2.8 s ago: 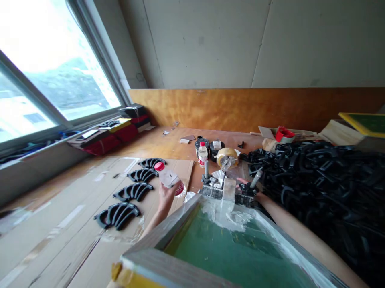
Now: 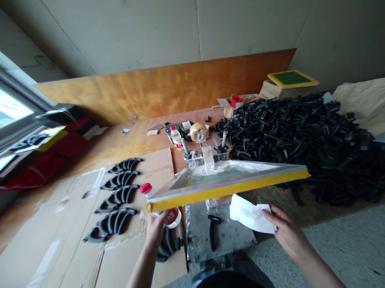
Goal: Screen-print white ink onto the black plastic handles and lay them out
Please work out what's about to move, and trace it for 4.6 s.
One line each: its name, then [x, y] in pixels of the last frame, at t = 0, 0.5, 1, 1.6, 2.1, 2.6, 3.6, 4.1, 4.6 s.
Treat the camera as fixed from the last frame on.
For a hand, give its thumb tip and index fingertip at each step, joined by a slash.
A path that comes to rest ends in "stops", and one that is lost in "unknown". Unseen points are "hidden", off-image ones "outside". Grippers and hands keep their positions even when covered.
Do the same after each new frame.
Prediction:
clear plastic bottle with red cap: [161, 208] [169, 177] [174, 159] stops
white tissue: [251, 214] [262, 226] [240, 209] [241, 225] [223, 220] [229, 224] [209, 167] [203, 150] [203, 150]
curved black plastic handle: [212, 231] [212, 231] [212, 231] [212, 231] [212, 228] [212, 227] hidden hidden [239, 213]
right hand: [262, 211]/[258, 207] [273, 223]/[272, 217] [250, 206]/[244, 203] [236, 220]/[236, 219] [217, 219]/[220, 218] [224, 220]/[224, 219] unknown

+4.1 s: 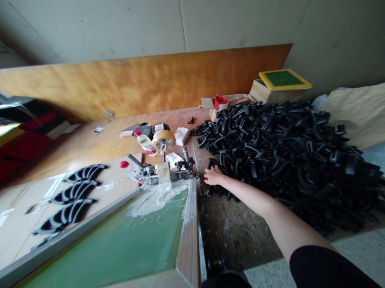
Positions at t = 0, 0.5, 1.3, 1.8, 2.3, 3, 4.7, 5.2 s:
yellow-edged screen printing frame: [129, 240] [129, 240] [129, 240] [129, 240] [129, 285] [160, 256] [77, 273] [77, 273]
curved black plastic handle: hidden [186, 254] [176, 231] [171, 220] hidden hidden outside outside
curved black plastic handle: hidden hidden hidden hidden hidden hidden [228, 210] [173, 221]
right hand: [205, 181]/[207, 180] [221, 204]/[220, 205] [202, 216]/[200, 206] [170, 227]/[167, 219] unknown

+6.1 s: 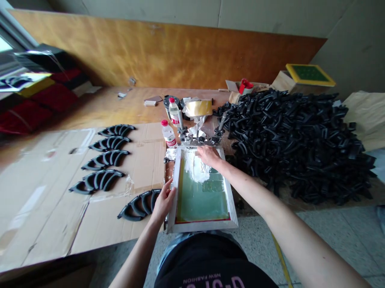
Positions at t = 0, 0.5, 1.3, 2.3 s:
yellow-edged screen printing frame: [202, 188] [201, 187] [215, 151] [231, 137]
small ink-covered squeegee: [199, 152] [202, 172] hidden hidden
left hand: [176, 187]/[173, 181] [175, 187]/[173, 182] [164, 153]/[171, 151] unknown
right hand: [199, 156]/[198, 155] [206, 172]/[202, 173] [212, 171]/[211, 166] [139, 211]/[144, 205]

